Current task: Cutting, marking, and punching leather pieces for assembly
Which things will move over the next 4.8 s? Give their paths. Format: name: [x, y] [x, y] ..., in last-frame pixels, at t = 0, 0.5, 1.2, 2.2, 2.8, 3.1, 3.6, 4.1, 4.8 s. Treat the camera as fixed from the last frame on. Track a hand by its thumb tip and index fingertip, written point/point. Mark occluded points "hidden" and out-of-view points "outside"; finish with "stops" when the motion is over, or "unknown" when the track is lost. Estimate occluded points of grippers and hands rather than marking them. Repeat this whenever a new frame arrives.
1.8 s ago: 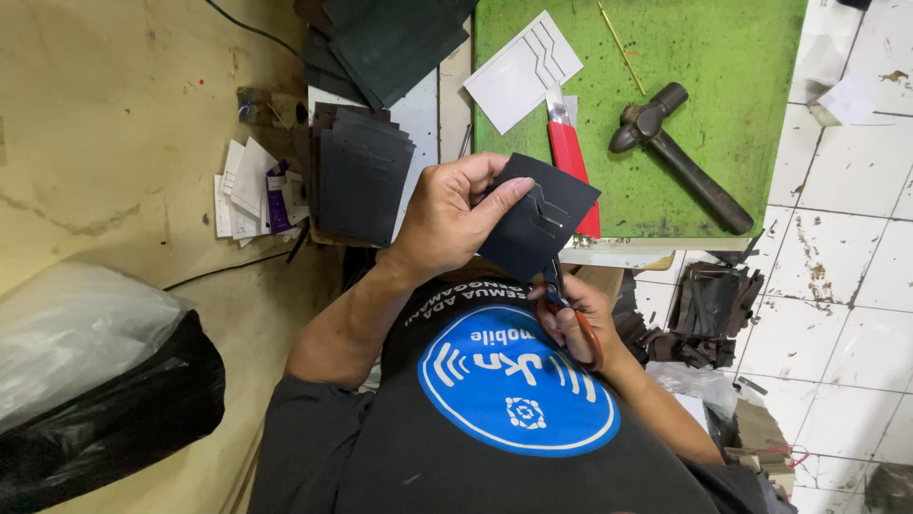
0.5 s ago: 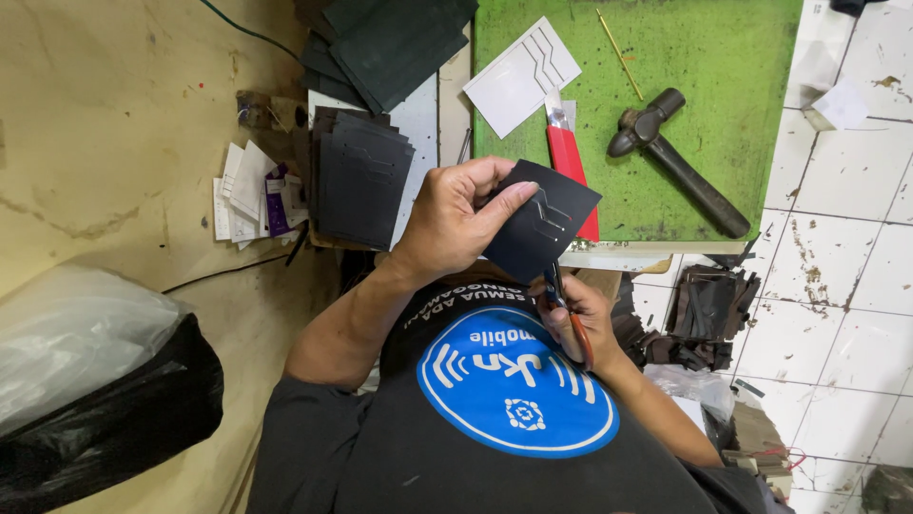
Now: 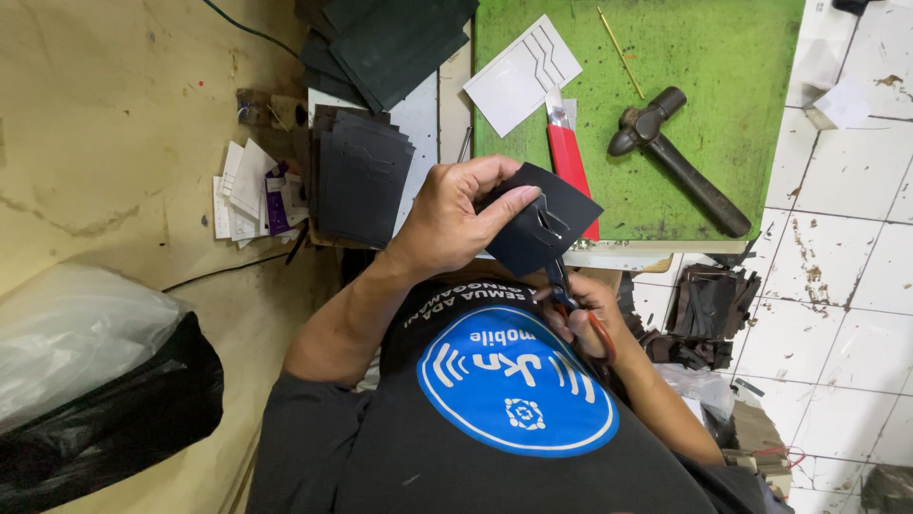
slotted black leather piece: [544, 220] [545, 220] [534, 217] [542, 212] [541, 213] [543, 215] [543, 222] [542, 222] [507, 196]
orange-handled scissors: [565, 297] [566, 295] [565, 301] [557, 296] [556, 296] [556, 295] [556, 299] [556, 300] [582, 287]
left hand: [536, 187]/[542, 190] [537, 193]/[541, 196] [528, 171]/[534, 160] [524, 163]/[529, 158] [527, 163]/[528, 158] [527, 165]/[530, 161] [531, 173]/[533, 166] [531, 172]/[535, 164] [514, 146]/[516, 140]
right hand: [582, 318]/[538, 297] [572, 316]/[542, 295] [568, 318]/[536, 297] [564, 304]/[529, 293] [554, 304]/[533, 302] [553, 306]/[535, 305] [552, 306]/[541, 307] [547, 305]/[539, 308] [597, 307]/[557, 297]

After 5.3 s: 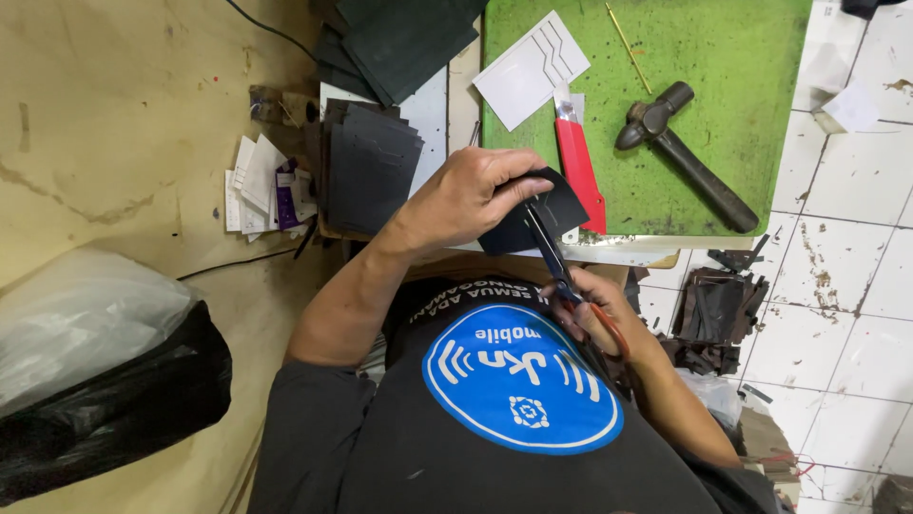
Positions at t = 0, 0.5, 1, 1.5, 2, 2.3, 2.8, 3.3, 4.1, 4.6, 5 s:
slotted black leather piece: [534, 214] [529, 227] [527, 230] [542, 225] [534, 236] [530, 231] [534, 228] [535, 229] [521, 208] stops
orange-handled scissors: [565, 286] [570, 291] [591, 280] [634, 172] [609, 183] [616, 172] [613, 172] [612, 174] [626, 173] [623, 169] [615, 166]
left hand: [542, 174]/[550, 175] [552, 184]/[557, 183] [551, 184]/[557, 182] [531, 231]/[547, 179] [522, 231]/[541, 191] [517, 220]/[529, 191] [526, 221]/[534, 222] [530, 225]/[536, 221] [501, 191]/[514, 185] [518, 215]/[513, 186] [520, 218]/[508, 197]
right hand: [581, 307]/[544, 298] [576, 311]/[550, 298] [591, 298]/[567, 283] [570, 203]/[599, 175] [543, 217]/[577, 183] [555, 214]/[584, 179] [556, 211]/[583, 174] [555, 215]/[579, 180] [569, 203]/[592, 173] [567, 198]/[595, 167] [559, 195]/[584, 168]

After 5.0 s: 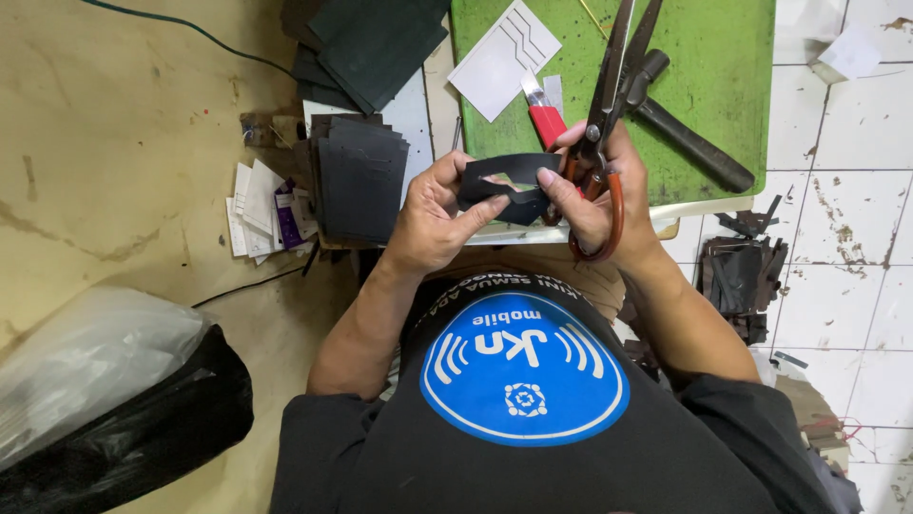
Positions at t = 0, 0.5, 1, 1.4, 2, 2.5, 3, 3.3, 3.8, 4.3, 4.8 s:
slotted black leather piece: [508, 187] [512, 175] [511, 166] [506, 172] [475, 186] [472, 199] [470, 192] [476, 192] [439, 205] [330, 179] [346, 157]
orange-handled scissors: [595, 136] [598, 128] [604, 119] [597, 118] [562, 119] [553, 126] [549, 134] [554, 136] [550, 144] [520, 163] [614, 91]
left hand: [507, 200]/[492, 181] [519, 199]/[501, 182] [519, 191]/[501, 183] [514, 182]/[502, 163] [500, 181]/[486, 157] [498, 185]/[488, 155] [504, 200]/[492, 168] [503, 204]/[492, 167] [470, 200]/[468, 177] [386, 172]/[309, 130] [417, 150]/[343, 96]
right hand: [543, 173]/[564, 142] [551, 161]/[573, 134] [552, 160]/[573, 132] [548, 159]/[566, 132] [524, 162]/[541, 131] [522, 167]/[539, 140] [517, 189]/[534, 148] [518, 188]/[536, 150] [521, 180]/[537, 146] [509, 189]/[523, 156] [612, 125]/[635, 73]

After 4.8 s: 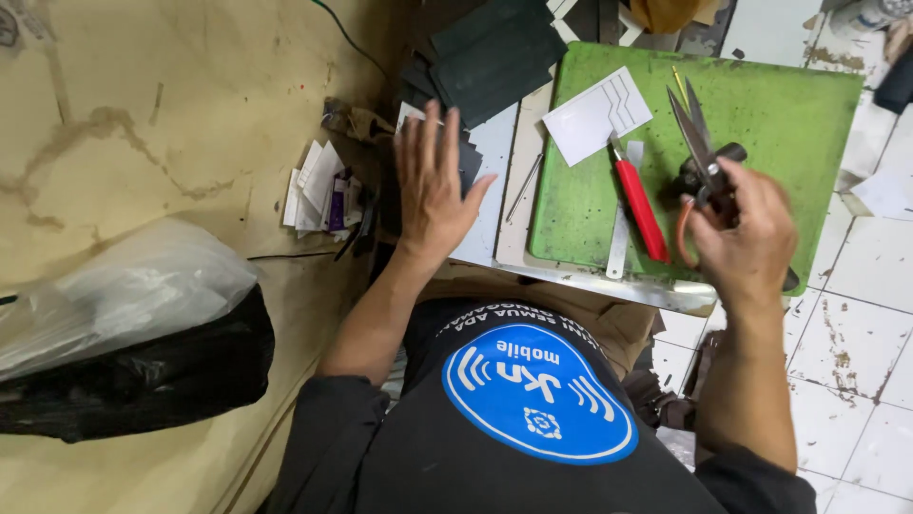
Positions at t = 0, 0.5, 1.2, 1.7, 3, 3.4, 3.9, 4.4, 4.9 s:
orange-handled scissors: [709, 171] [774, 126] [795, 124] stops
plain black leather piece: hidden hidden [479, 75] [578, 217] [587, 226] [592, 224] [597, 216] stops
red utility knife: [638, 201] [638, 201] [637, 183] [668, 158] [671, 174] stops
steel ruler: [622, 221] [622, 221] [622, 221] [622, 221] [643, 194] [651, 183] [666, 175] stops
left hand: [497, 175]/[450, 109] [516, 109]/[497, 43] [490, 109]/[506, 73] [559, 202]/[572, 195] [572, 257]/[576, 211] [585, 227]/[581, 208] [562, 206]/[560, 159] [550, 223]/[556, 182] [599, 249]/[612, 212]
right hand: [686, 200]/[722, 161] [767, 153]/[775, 108] [612, 223]/[637, 184] [660, 193]/[648, 165] [646, 272]/[648, 234] [642, 243]/[664, 212] [655, 238]/[644, 227] [674, 224]/[679, 208] [595, 259]/[623, 213]

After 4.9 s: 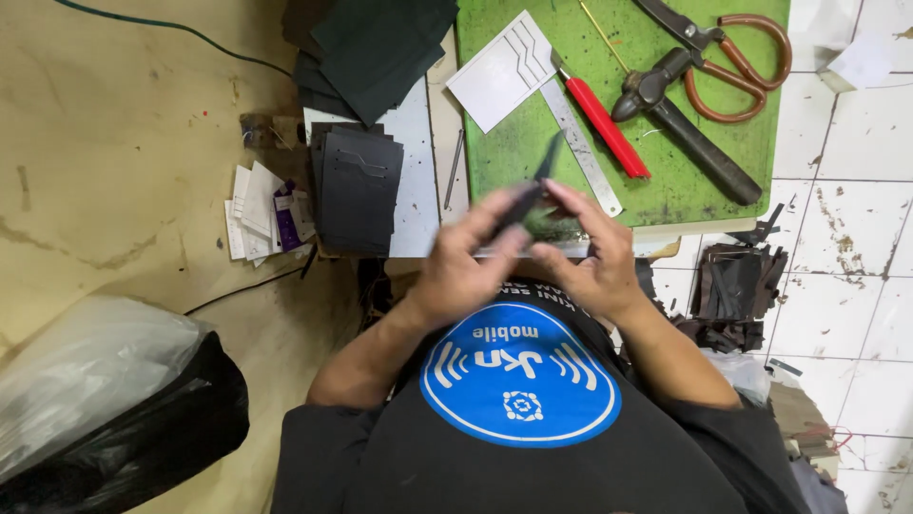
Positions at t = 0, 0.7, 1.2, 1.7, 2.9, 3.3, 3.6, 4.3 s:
plain black leather piece: [528, 193] [536, 208] [532, 207] [531, 221] [489, 163] [489, 163] [501, 171] [535, 218]
steel ruler: [579, 146] [579, 146] [579, 146] [579, 146] [577, 146] [572, 151] [576, 142] [585, 128]
white paper template: [504, 70] [504, 70] [504, 70] [504, 70] [505, 63] [499, 61] [491, 52] [491, 52]
left hand: [523, 232]/[527, 189] [484, 200]/[487, 194] [489, 185]/[490, 182] [515, 207]/[522, 180] [504, 95]/[483, 17] [479, 53]/[451, 38] [504, 157]/[478, 100] [486, 217]/[488, 223]
right hand: [524, 241]/[542, 186] [587, 192]/[586, 199] [578, 192]/[575, 185] [563, 205]/[567, 176] [594, 216]/[616, 193] [590, 218]/[604, 206] [598, 202]/[613, 189] [587, 199]/[587, 212]

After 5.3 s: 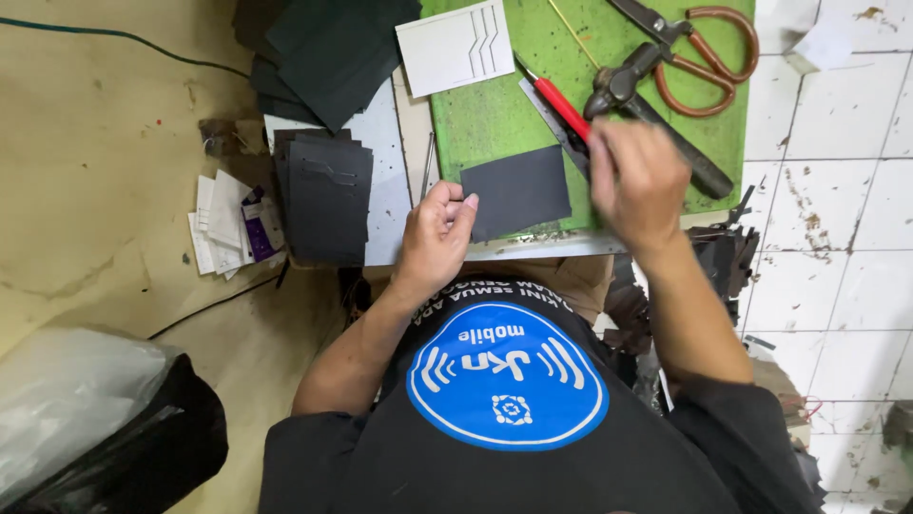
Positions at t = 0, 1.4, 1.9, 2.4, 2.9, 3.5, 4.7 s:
white paper template: [454, 47] [526, 192] [514, 185] stops
thin gold pen refill: [573, 34] [570, 186] [552, 183] stops
left hand: [469, 200]/[468, 205] [483, 235]/[471, 198] [470, 226]/[467, 200] stops
right hand: [590, 137]/[590, 128] [570, 206]/[576, 168] [557, 200]/[564, 162] [553, 197]/[562, 162] [549, 194]/[557, 167] stops

